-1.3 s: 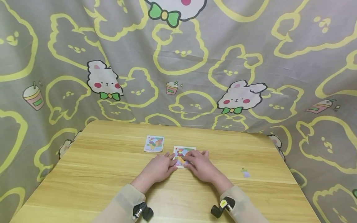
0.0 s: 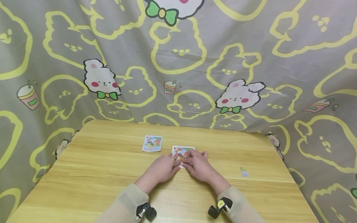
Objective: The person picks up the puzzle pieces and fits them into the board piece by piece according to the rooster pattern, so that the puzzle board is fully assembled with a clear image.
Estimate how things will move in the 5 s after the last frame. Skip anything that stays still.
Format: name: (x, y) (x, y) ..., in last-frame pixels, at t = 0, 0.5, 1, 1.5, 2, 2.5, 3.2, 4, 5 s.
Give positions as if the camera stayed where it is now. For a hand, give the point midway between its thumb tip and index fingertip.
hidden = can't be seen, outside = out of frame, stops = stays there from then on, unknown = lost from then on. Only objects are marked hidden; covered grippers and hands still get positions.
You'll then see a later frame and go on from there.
lavender and green puzzle piece: (244, 172) (244, 172) (244, 172) (245, 173) (245, 173) (245, 173) (244, 173) (238, 170) (208, 162)
right hand: (182, 164) (184, 165) (198, 161) (220, 163) (236, 168) (242, 173) (243, 174) (238, 171) (207, 162)

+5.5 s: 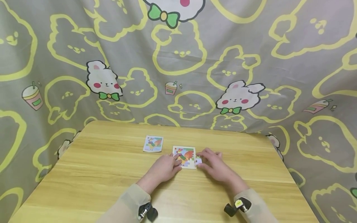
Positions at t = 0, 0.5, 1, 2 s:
lavender and green puzzle piece: (198, 162) (193, 163) stops
left hand: (182, 165) (182, 165) (182, 165) (189, 166)
right hand: (197, 161) (192, 163) stops

